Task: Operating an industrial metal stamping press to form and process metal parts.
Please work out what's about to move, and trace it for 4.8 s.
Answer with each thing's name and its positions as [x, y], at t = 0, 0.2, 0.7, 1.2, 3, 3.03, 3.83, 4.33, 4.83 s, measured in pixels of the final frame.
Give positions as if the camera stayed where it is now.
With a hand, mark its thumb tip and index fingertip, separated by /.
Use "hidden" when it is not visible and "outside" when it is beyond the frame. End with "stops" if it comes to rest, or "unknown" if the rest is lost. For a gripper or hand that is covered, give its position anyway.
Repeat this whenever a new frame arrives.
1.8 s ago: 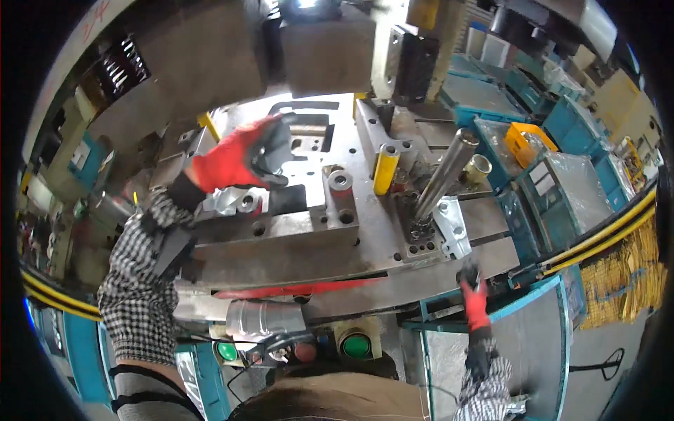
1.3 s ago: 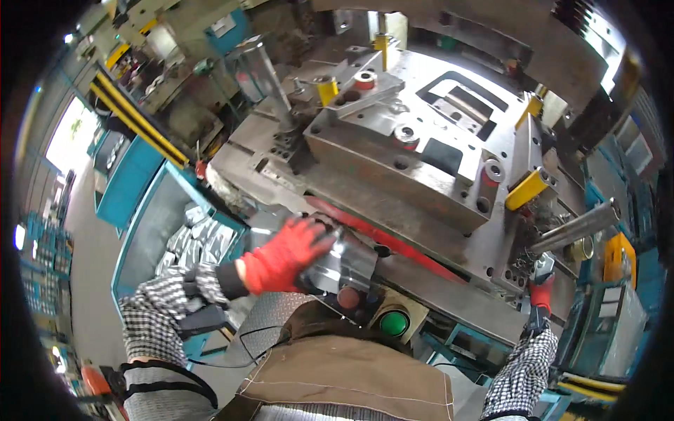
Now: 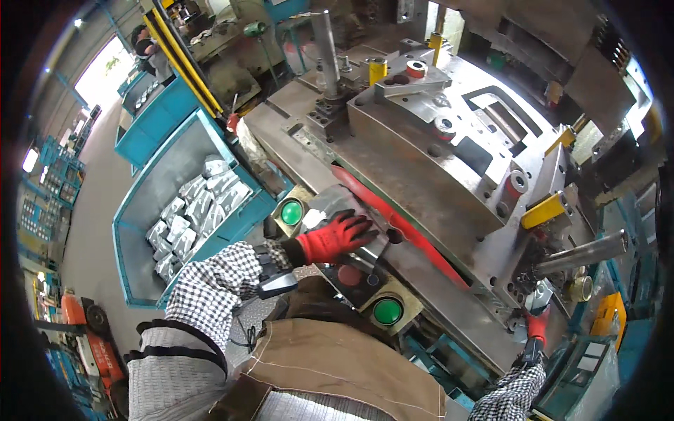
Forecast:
stamped silver metal bracket: [345, 223] [355, 225] [355, 229] [353, 228] [345, 221] [345, 221] [356, 222] [359, 226] [350, 233]
silver sheet metal workpiece: [539, 296] [547, 296] [524, 366] [480, 127] [451, 113] stops
left hand: [346, 257]/[374, 233] [336, 251]/[365, 221] [337, 244]/[368, 219] [338, 242]/[370, 215] [317, 240]/[304, 188] [316, 240]/[303, 189] [319, 241]/[326, 194] [323, 243]/[329, 198] [311, 256]/[307, 202]
right hand: [525, 313]/[549, 302] [531, 313]/[553, 302] [505, 377]/[528, 369] [482, 183]/[516, 120] [362, 261]/[388, 241] [361, 260]/[386, 240] [373, 262]/[392, 245] [379, 265]/[399, 254] [385, 278]/[394, 267]

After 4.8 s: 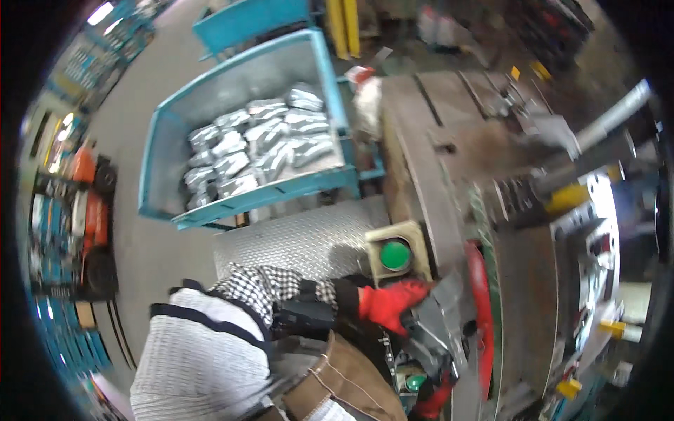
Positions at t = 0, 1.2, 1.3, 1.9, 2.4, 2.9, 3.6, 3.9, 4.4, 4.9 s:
stamped silver metal bracket: [440, 321] [245, 187] [246, 173] [283, 162] [291, 168] [300, 172] [300, 174] [293, 173] [285, 164] [298, 180]
stack of stamped metal brackets: [435, 328] [241, 191] [243, 177] [282, 163] [290, 169] [299, 173] [299, 175] [292, 173] [284, 165] [297, 180]
left hand: [398, 339]/[427, 284] [217, 198]/[223, 172] [223, 183]/[227, 163] [267, 164]/[265, 157] [276, 168]/[271, 164] [283, 167]/[274, 167] [282, 169]/[272, 160] [285, 174]/[270, 165] [271, 176]/[267, 165] [275, 165]/[278, 162]
right hand: [438, 367]/[448, 356] [277, 204]/[284, 195] [275, 176]/[283, 169] [307, 149]/[305, 156] [312, 158]/[309, 167] [322, 160]/[320, 168] [322, 166]/[329, 172] [305, 173]/[320, 165] [309, 158]/[315, 156] [319, 171]/[322, 170]

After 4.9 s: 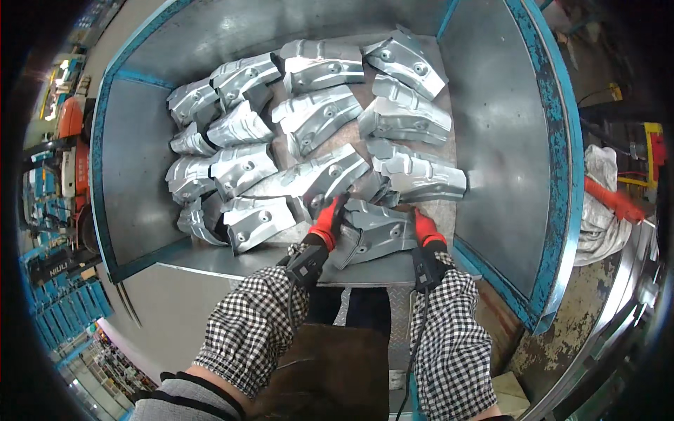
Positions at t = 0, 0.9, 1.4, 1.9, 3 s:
stamped silver metal bracket: [376, 230] [363, 232] [341, 221] [362, 224] hidden
stack of stamped metal brackets: [376, 236] [364, 241] [341, 231] [363, 231] hidden
left hand: [343, 204]/[346, 193] [334, 222]/[334, 204] [308, 216]/[310, 205] [326, 215]/[329, 208] [384, 349]/[388, 339]
right hand: [410, 214]/[410, 207] [402, 230]/[401, 222] [381, 223]/[380, 229] [399, 227]/[404, 230] outside

